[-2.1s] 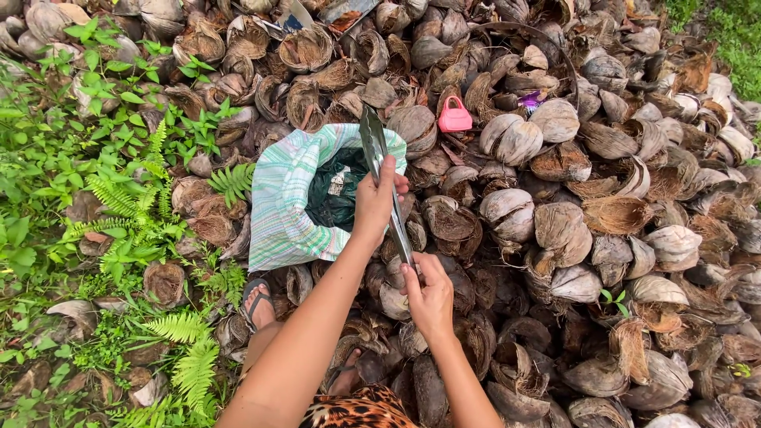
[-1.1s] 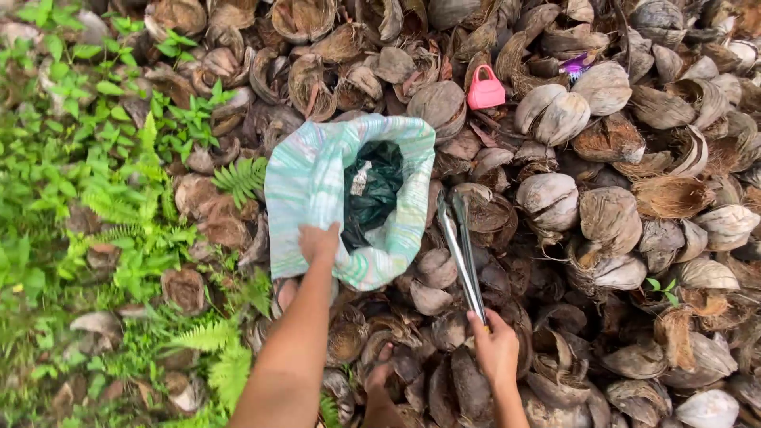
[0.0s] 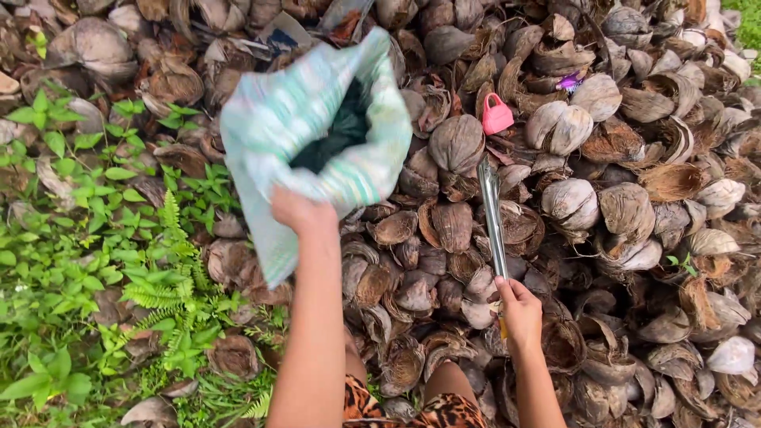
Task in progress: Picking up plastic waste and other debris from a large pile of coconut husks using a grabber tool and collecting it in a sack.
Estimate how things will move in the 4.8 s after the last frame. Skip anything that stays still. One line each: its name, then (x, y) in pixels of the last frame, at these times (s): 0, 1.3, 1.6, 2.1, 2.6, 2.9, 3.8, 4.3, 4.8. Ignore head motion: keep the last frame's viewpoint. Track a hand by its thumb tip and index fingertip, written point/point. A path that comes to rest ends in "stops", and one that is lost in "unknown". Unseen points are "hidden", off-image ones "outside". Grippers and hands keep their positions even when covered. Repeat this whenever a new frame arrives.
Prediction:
green and white striped sack: (312, 143) (384, 155) (390, 148) (380, 170) (388, 160) (395, 162) (397, 157) (391, 169) (378, 189)
metal tongs: (493, 224) (505, 113) (507, 113) (516, 122) (472, 152) (581, 102) (591, 114) (560, 88) (412, 216)
small pink plastic toy handbag: (497, 117) (497, 117) (498, 118) (465, 98) (368, 177) hidden hidden (361, 176) (363, 186)
purple plastic wrapper: (568, 83) (568, 83) (568, 83) (568, 83) (568, 83) (568, 83) (586, 89) (533, 28) (362, 214)
left hand: (283, 184)/(287, 171) (374, 178)/(327, 193) (385, 160)/(344, 134) (318, 181)/(306, 178) (342, 178)/(338, 170) (375, 148)/(364, 145) (366, 147)/(356, 145) (336, 176)/(337, 176) (322, 226)/(324, 219)
right hand: (498, 277)/(491, 282) (517, 130)/(529, 136) (523, 133)/(528, 135) (537, 174)/(532, 173) (518, 177)/(522, 171) (581, 130)/(580, 139) (584, 141)/(582, 147) (573, 145)/(568, 152) (447, 216)/(450, 212)

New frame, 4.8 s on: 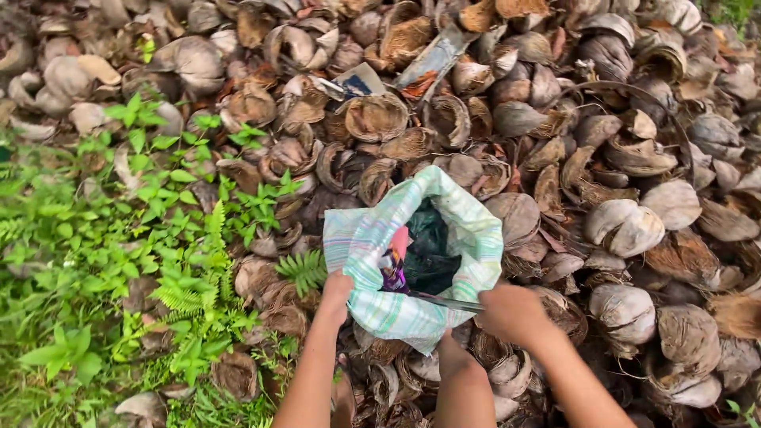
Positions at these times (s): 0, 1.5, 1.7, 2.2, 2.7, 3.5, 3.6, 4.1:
green and white striped sack: (416, 259) (221, 292) (218, 272) (244, 261) (239, 244) stops
metal tongs: (446, 301) (374, 228) (395, 218) (453, 121) (449, 100) (445, 148) (445, 142) (427, 104)
small pink plastic toy handbag: (400, 243) (248, 306) hidden hidden hidden hidden hidden hidden
purple plastic wrapper: (394, 277) (264, 301) hidden hidden hidden hidden hidden hidden
weathered grey plastic sheet: (434, 59) (434, 59) (434, 59) (434, 59) (434, 59) (455, 64) (454, 66) (441, 69)
left hand: (350, 281)/(354, 274) (297, 326)/(296, 323) (294, 280)/(288, 269) (330, 255)/(325, 253) (313, 259)/(313, 256) (309, 249)/(303, 247) (309, 250)/(304, 248) (310, 243)/(306, 245)
right hand: (485, 313)/(488, 308) (414, 281)/(413, 285) (430, 263)/(427, 268) (466, 149)/(463, 157) (459, 121)/(462, 126) (456, 176)/(446, 179) (456, 173)/(444, 174) (442, 114)/(433, 119)

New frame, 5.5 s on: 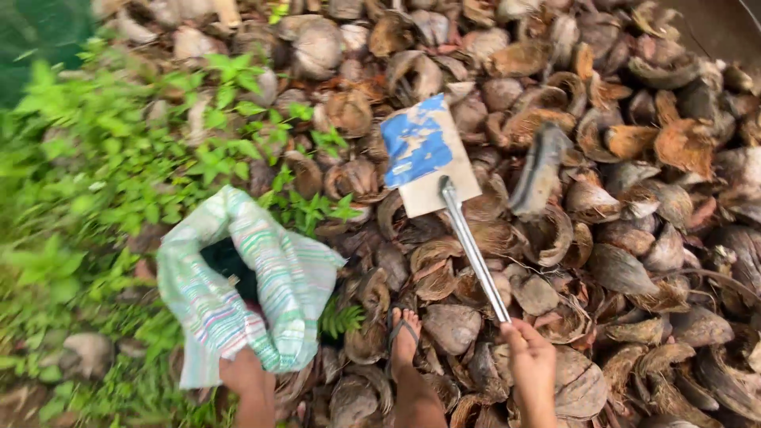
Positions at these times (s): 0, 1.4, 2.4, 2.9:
green and white striped sack: (244, 285) (210, 356) (223, 339) (232, 367)
metal tongs: (473, 252) (301, 413) (286, 410) hidden
blue and beige cardboard piece: (428, 155) (262, 362) (239, 364) (242, 350)
left hand: (246, 339)/(237, 331) (197, 403)/(155, 413) (215, 375)/(208, 369) outside
right hand: (512, 326)/(508, 321) (343, 423)/(362, 419) (315, 422)/(326, 411) (250, 423)/(266, 409)

